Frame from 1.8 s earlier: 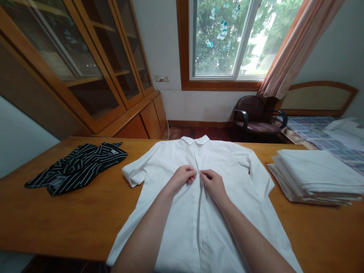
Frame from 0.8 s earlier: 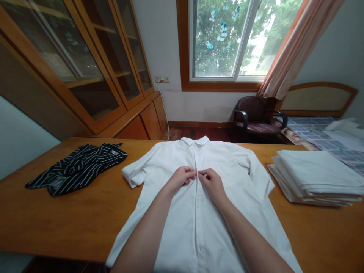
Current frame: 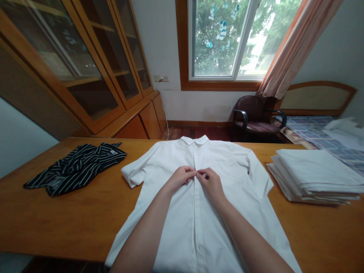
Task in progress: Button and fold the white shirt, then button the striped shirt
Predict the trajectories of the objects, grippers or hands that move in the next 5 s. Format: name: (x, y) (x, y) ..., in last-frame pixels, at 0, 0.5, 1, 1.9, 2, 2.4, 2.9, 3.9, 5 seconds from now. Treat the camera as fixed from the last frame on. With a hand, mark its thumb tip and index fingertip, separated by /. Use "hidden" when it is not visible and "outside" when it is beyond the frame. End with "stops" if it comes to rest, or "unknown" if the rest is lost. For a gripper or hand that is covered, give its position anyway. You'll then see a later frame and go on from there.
left hand: (198, 173)/(195, 175) (198, 171)/(195, 175) (196, 172)/(195, 173) (196, 172)/(197, 174) (196, 173)/(197, 175) (196, 173)/(196, 177) (195, 173)/(195, 176) (195, 173)/(196, 176) (194, 170)/(194, 166)

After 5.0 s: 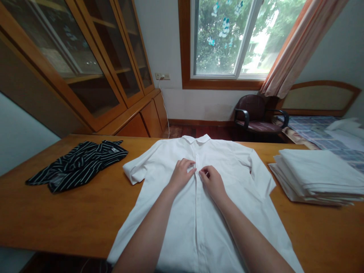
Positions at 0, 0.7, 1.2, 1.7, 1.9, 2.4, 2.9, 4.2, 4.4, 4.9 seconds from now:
white short-sleeved shirt: (197, 197) (196, 198) (194, 194) (193, 190) (193, 190) (192, 192) (192, 193) (193, 195) stops
left hand: (195, 169)/(195, 165) (194, 171)/(196, 162) (192, 165)/(193, 157) (186, 157)/(189, 153) (184, 160)/(188, 159) (184, 170)/(187, 170) (184, 170)/(186, 170) (191, 184)/(192, 185) (191, 183)/(192, 185) (191, 181)/(190, 184)
right hand: (201, 172)/(201, 173) (204, 179)/(201, 171) (209, 179)/(207, 167) (206, 171)/(206, 159) (207, 170)/(206, 160) (199, 180)/(199, 180) (191, 187)/(195, 185) (199, 184)/(196, 183) stops

